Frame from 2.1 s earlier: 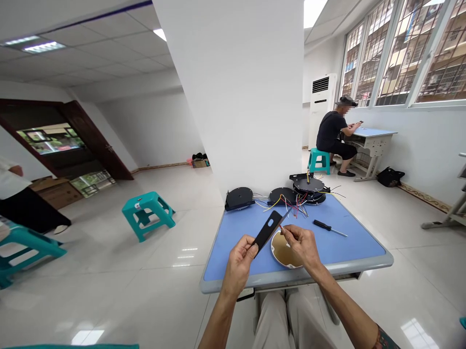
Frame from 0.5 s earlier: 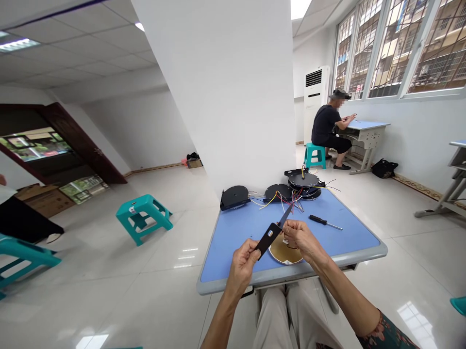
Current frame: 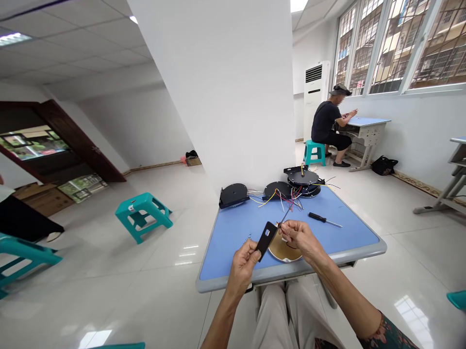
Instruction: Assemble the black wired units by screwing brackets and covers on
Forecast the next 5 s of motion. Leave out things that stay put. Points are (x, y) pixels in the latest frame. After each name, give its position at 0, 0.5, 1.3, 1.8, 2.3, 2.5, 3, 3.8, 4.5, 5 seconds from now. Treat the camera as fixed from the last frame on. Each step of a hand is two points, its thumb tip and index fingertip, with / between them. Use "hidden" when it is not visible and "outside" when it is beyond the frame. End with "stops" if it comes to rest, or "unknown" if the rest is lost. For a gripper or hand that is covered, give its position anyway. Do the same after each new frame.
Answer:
black metal bracket plate: (272, 233) (273, 231) (273, 229) (273, 230) (273, 230) (273, 230) (273, 231) (274, 238) (286, 237) (269, 233)
left hand: (261, 248)/(257, 259) (261, 250)/(259, 258) (264, 250)/(257, 256) (264, 251)/(257, 257) (263, 252)/(256, 257) (263, 252)/(256, 257) (262, 252)/(256, 256) (258, 254)/(259, 261) (265, 259)/(267, 265) (257, 251)/(259, 255)
right hand: (280, 224)/(282, 235) (281, 225)/(284, 231) (285, 230)/(283, 233) (287, 231)/(284, 233) (289, 227)/(283, 229) (289, 227)/(287, 228) (286, 229)/(284, 234) (285, 233)/(288, 238) (284, 234)/(289, 235) (291, 237)/(289, 227)

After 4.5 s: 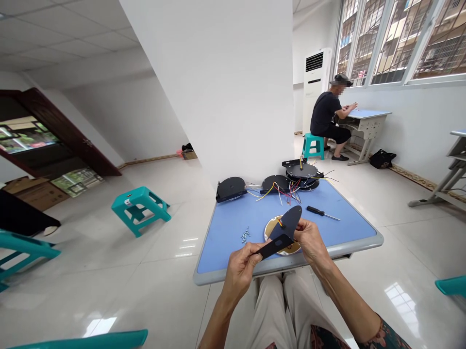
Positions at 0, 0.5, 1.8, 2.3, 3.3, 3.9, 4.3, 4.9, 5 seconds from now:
black metal bracket plate: (284, 231) (267, 227) (276, 225) (285, 228) (283, 230) (285, 226) stops
left hand: (262, 253)/(264, 259) (255, 245)/(256, 249) (260, 245)/(263, 247) (263, 249)/(270, 252) (262, 240)/(274, 235) (265, 233)/(274, 231) (257, 240)/(277, 236) (287, 249)/(288, 223) (288, 247)/(288, 222)
right hand: (281, 228)/(287, 229) (289, 231)/(286, 221) (281, 236)/(281, 223) (286, 232)/(282, 234) (279, 217)/(279, 219) (278, 197)/(289, 204) (277, 200)/(287, 206) (276, 200)/(283, 206) (276, 201)/(283, 207)

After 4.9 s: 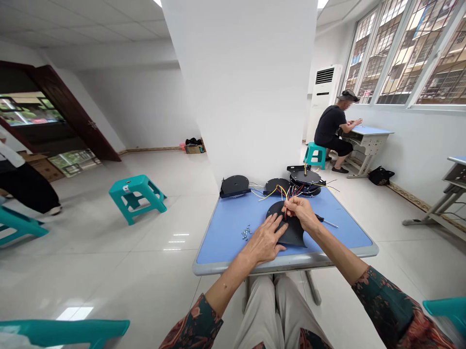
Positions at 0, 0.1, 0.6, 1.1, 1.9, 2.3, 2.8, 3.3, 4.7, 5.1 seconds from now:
left hand: (286, 249)/(290, 225) (287, 248)/(289, 224) (288, 248)/(290, 225) (292, 252)/(290, 222) (296, 251)/(289, 223) (295, 251)/(288, 223) (295, 250)/(288, 223) (294, 251)/(290, 222) (287, 249)/(286, 225) (269, 219)/(263, 207)
right hand: (282, 201)/(287, 208) (281, 202)/(287, 208) (279, 203)/(286, 208) (282, 202)/(289, 208) (281, 206)/(283, 208) (284, 220)/(285, 221) (286, 219)/(285, 222) (282, 217)/(284, 220) (289, 210)/(288, 217) (297, 228)/(300, 230)

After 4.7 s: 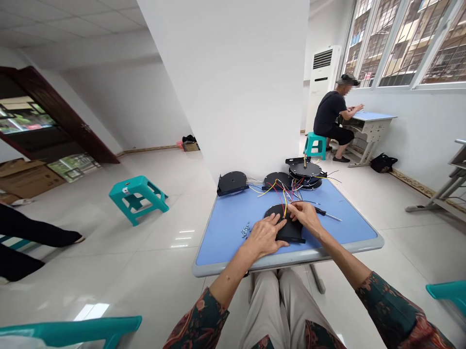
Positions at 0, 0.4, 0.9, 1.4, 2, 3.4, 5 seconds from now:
black metal bracket plate: (286, 225) (283, 221) (285, 221) (291, 228) (288, 236) (293, 237) (295, 252)
gold disc with colored wires: hidden hidden hidden (279, 233) (276, 241) (283, 246) hidden
left hand: (288, 246)/(286, 221) (268, 216)/(262, 204) (273, 210)/(270, 213) (275, 205)/(281, 214) (266, 218)/(273, 210) (278, 229)/(269, 214) unknown
right hand: (288, 206)/(288, 212) (298, 223)/(301, 226) (293, 220)/(304, 226) (297, 228)/(299, 234) (296, 231)/(296, 238) (301, 233)/(302, 240) (308, 238)/(317, 252)

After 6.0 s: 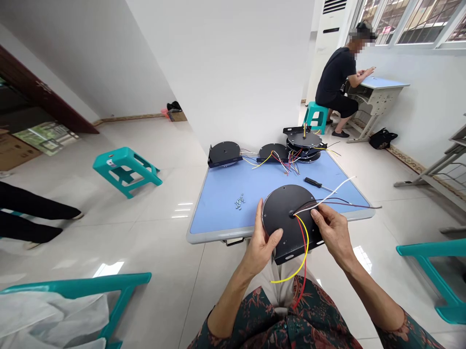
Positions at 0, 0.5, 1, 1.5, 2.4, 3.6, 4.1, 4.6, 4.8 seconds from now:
black metal bracket plate: (290, 221) (288, 219) (287, 218) (274, 208) (227, 157) (244, 159) stops
left hand: (277, 226)/(261, 199) (276, 224)/(261, 199) (278, 223)/(262, 198) (261, 213)/(250, 193) (224, 161)/(209, 152) (241, 165)/(229, 155) stops
right hand: (311, 210)/(309, 215) (309, 209)/(309, 220) (306, 207)/(300, 206) (295, 195)/(290, 195) (246, 200)/(247, 203) (246, 174)/(243, 176) (248, 174)/(246, 177) stops

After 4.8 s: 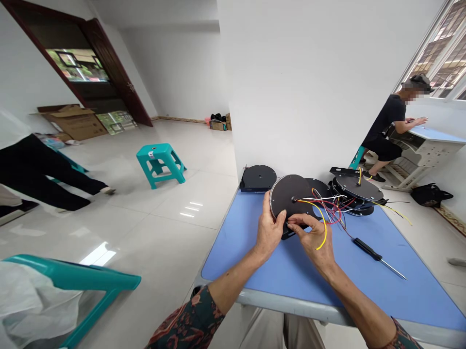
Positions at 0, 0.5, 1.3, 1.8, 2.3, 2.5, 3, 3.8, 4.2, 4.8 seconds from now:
black metal bracket plate: (293, 200) (296, 201) (291, 202) (286, 202) stops
black-handled screwdriver: (378, 257) (378, 257) (378, 257) (378, 257) (366, 252) (343, 261) (304, 231) (301, 232) (300, 231) (297, 224)
right hand: (291, 222)/(288, 222) (291, 222)/(289, 223) (291, 223)/(287, 227) (310, 218)/(305, 218) (362, 255)/(365, 259) (344, 253)/(344, 250) (304, 235)/(307, 229) (301, 238)/(303, 231) (300, 236)/(302, 229) (300, 221)/(302, 224)

